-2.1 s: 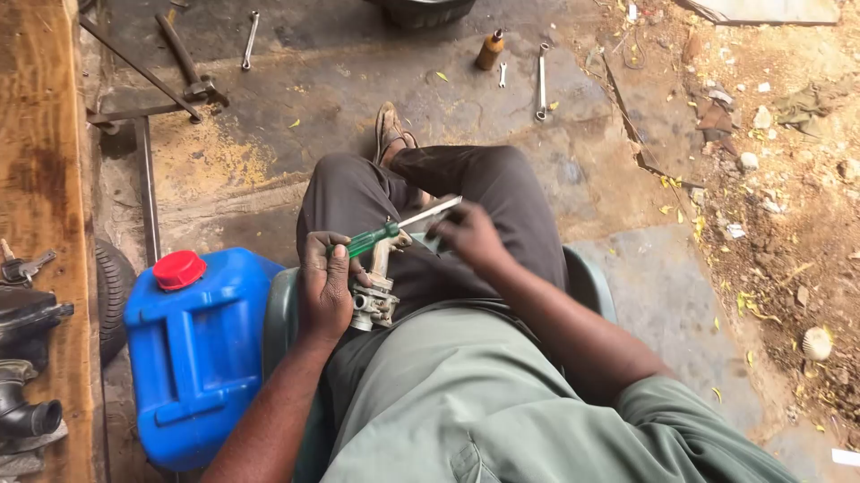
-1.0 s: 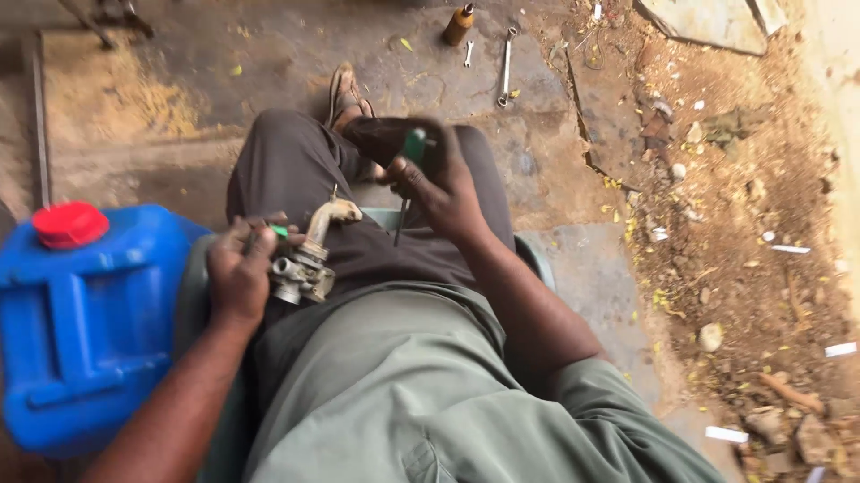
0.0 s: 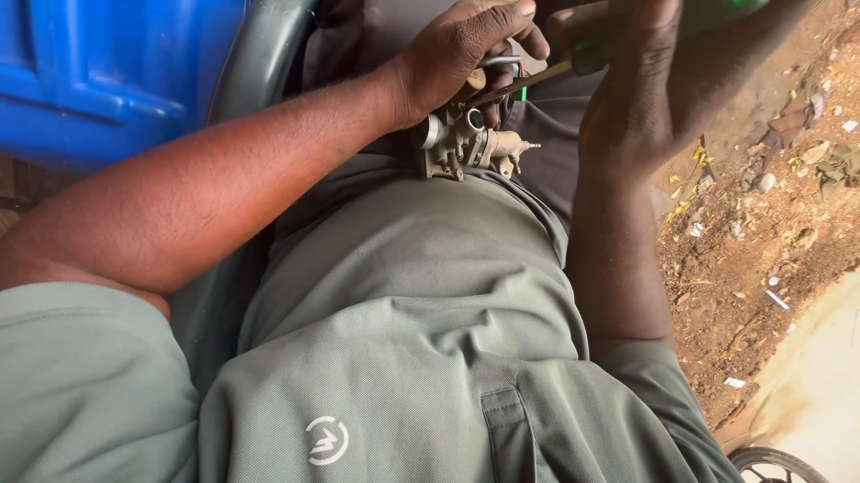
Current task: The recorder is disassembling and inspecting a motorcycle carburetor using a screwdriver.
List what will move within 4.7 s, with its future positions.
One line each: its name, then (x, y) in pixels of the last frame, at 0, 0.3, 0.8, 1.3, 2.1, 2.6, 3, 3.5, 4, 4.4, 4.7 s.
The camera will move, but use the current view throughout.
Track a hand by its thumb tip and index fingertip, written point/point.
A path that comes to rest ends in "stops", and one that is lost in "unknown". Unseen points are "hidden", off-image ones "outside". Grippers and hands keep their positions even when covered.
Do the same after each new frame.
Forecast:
green-handled screwdriver: (605, 54) (594, 48) (575, 48) (522, 64) (520, 79) (546, 84) (570, 88) (566, 85) (559, 73) (565, 77) (551, 81)
metal carburetor body: (470, 142) (463, 141) (459, 140) (458, 146) (460, 151) (456, 150) stops
choke valve with wire and green plug: (484, 75) (479, 76) (475, 73) (488, 82) (488, 90) (476, 92) (478, 91) (488, 91) (481, 90) stops
left hand: (526, 5)/(535, 55) (524, 2)/(533, 64) outside/(530, 36) outside/(504, 79) outside/(501, 100) (523, 16)/(526, 100) (529, 22)/(529, 102) (533, 23)/(531, 100) (529, 28)/(527, 98) stops
right hand: (662, 5)/outside outside outside outside outside/(665, 41) unknown

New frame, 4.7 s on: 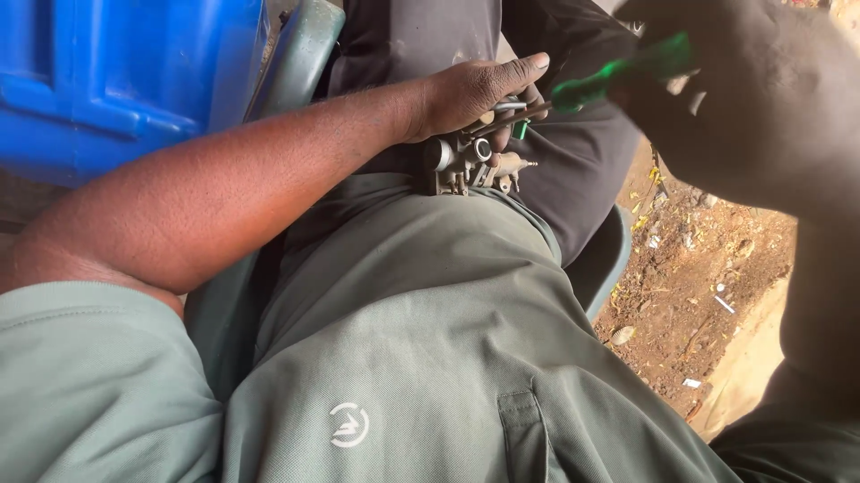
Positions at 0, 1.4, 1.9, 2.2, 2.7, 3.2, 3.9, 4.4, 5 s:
green-handled screwdriver: (580, 93) (590, 97) (597, 86) (588, 84) (575, 84) (679, 139) (589, 168) (553, 159) (570, 111)
metal carburetor body: (473, 162) (472, 159) (478, 154) (477, 155) (478, 156) (478, 156) (446, 157) (476, 158) (479, 152)
choke valve with wire and green plug: (494, 111) (491, 106) (482, 97) (481, 98) (480, 100) (480, 101) (473, 91) (481, 103) (488, 94)
left hand: (546, 56)/(537, 119) (530, 60)/(530, 112) (455, 133)/(521, 91) (462, 146)/(512, 95) (457, 149)/(513, 97) (457, 145)/(525, 100) (450, 121)/(515, 77) (470, 137)/(500, 109) (493, 112)/(500, 102)
right hand: (627, 84)/(638, 34) (629, 88)/(666, 46) (636, 77)/(675, 34) (621, 69)/(672, 24) (610, 71)/(627, 60) (684, 80)/(682, 68) (455, 129)/(468, 119) (554, 102)/(549, 100) (577, 81)/(571, 89)

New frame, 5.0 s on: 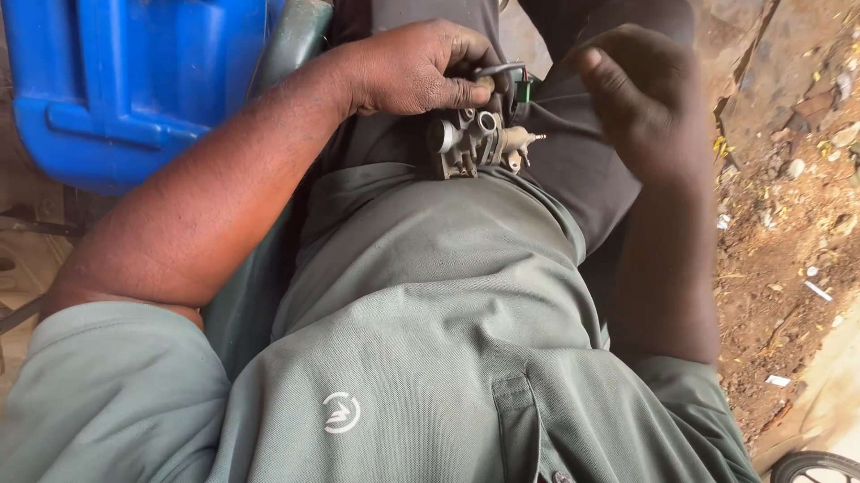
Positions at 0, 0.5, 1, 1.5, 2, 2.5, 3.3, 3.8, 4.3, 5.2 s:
green-handled screwdriver: (571, 95) hidden hidden hidden hidden hidden hidden hidden hidden (610, 172)
metal carburetor body: (478, 141) (464, 138) (462, 144) (459, 142) (456, 145) (457, 144) (458, 142) (456, 141) (453, 139) (471, 126)
choke valve with wire and green plug: (486, 81) (485, 74) (485, 88) (483, 84) (481, 86) (485, 86) (484, 84) (485, 76) (476, 66) (471, 46)
left hand: (491, 99)/(501, 89) (491, 87)/(497, 82) (491, 107)/(496, 90) (491, 106)/(496, 91) (488, 112)/(492, 93) (495, 106)/(497, 91) (493, 100)/(494, 88) (496, 88)/(499, 83) (487, 41)/(502, 52) (466, 6)/(498, 30)
right hand: (576, 63)/(573, 72) (473, 166)/(489, 108) (469, 169)/(488, 116) (468, 168)/(488, 115) (464, 171)/(485, 118) (463, 170)/(482, 116) (465, 173)/(488, 125) (464, 172)/(483, 117) (461, 173)/(479, 114) (474, 156)/(506, 123)

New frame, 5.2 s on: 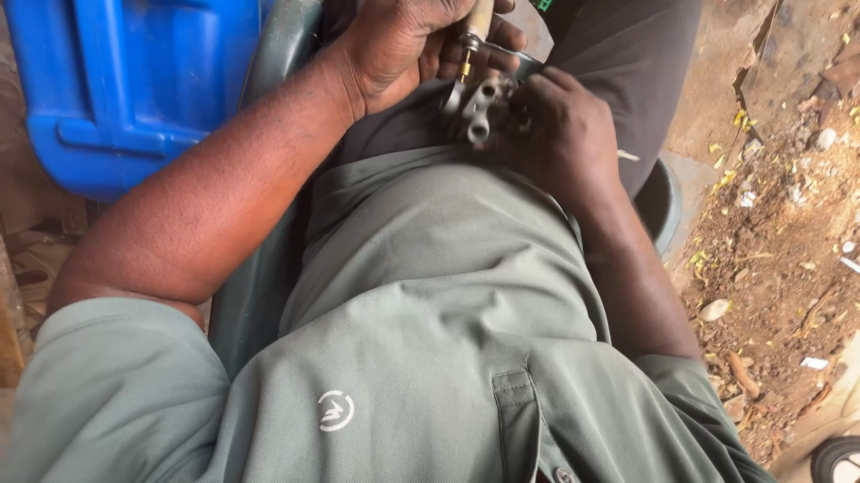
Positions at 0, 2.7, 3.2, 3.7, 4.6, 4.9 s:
choke valve with wire and green plug: (476, 24) hidden hidden hidden (509, 68) (511, 70)
right hand: (482, 142)/(515, 106) (523, 72)/(536, 65) (531, 70)/(538, 63) (528, 75)/(535, 67) (521, 84)/(531, 72) (518, 85)/(532, 71)

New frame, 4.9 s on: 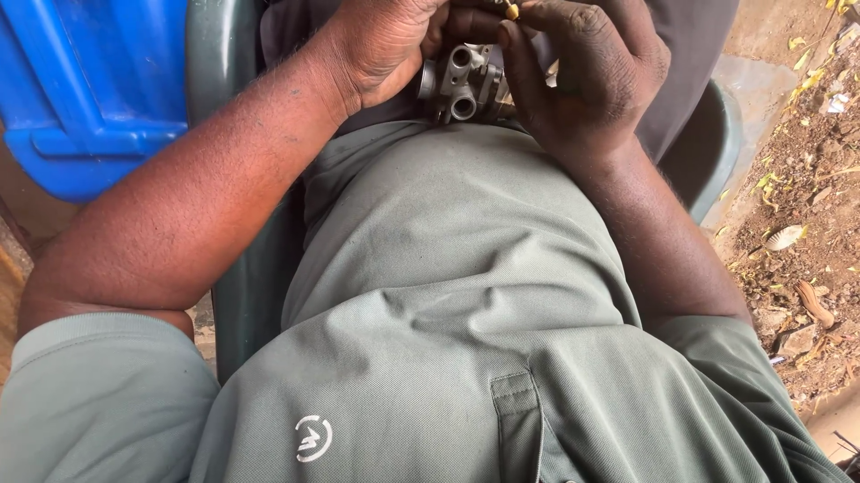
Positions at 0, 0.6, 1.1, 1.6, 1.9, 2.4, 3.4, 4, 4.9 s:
choke valve with wire and green plug: (505, 8) (504, 9) (501, 6) (505, 10) (506, 10) (502, 10) (506, 17) (498, 10) outside
left hand: outside outside outside outside/(504, 3) outside/(500, 2) outside (484, 2)/(499, 12) outside/(498, 1) outside
right hand: (514, 27)/(528, 8) (513, 25)/(529, 11) (519, 31)/(525, 3) (515, 27)/(532, 13) (513, 26)/(532, 15) (507, 35)/(528, 8) (515, 37)/(529, 17) (509, 35)/(529, 17) (483, 80)/(507, 53)

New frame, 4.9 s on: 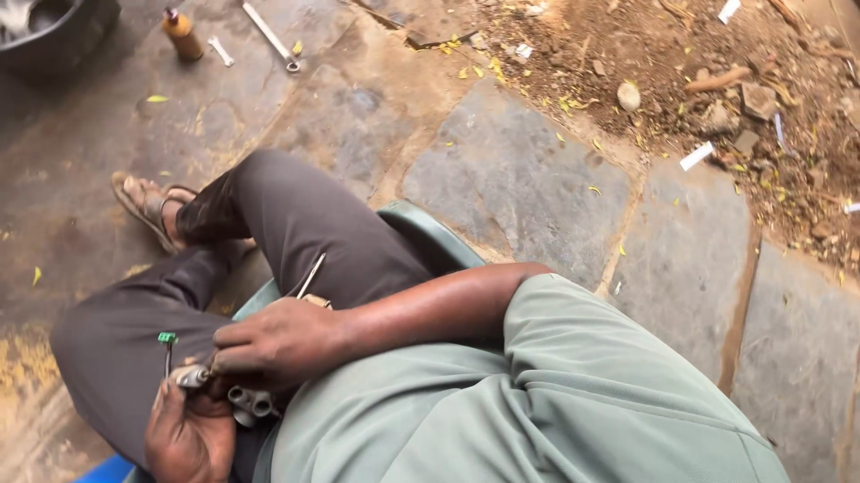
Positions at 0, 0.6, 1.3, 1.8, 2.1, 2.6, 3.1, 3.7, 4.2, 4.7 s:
green-handled screwdriver: (309, 278) (314, 287) (308, 292) (314, 285) (312, 274) (287, 257) (271, 258) (260, 256) (269, 263) (284, 262)
choke valve with wire and green plug: (189, 377) (181, 395) (170, 406) (178, 397) (182, 376) (187, 327) (183, 334) (177, 329) (175, 330) (186, 330)
left hand: (165, 386)/(194, 373) (143, 413)/(171, 406) (134, 420)/(164, 408) (144, 414)/(174, 402) (164, 391)/(182, 368) (168, 333)/(195, 315) (151, 340)/(188, 314) (148, 337)/(185, 306) (168, 339)/(179, 306) (183, 333)/(185, 317)
right hand: (243, 383)/(228, 370) (239, 401)/(230, 381) (228, 414)/(207, 391) (228, 403)/(217, 380) (241, 376)/(202, 361) (222, 335)/(209, 318) (208, 334)/(200, 322) (204, 335)/(187, 325) (198, 339)/(196, 321) (221, 326)/(211, 321)

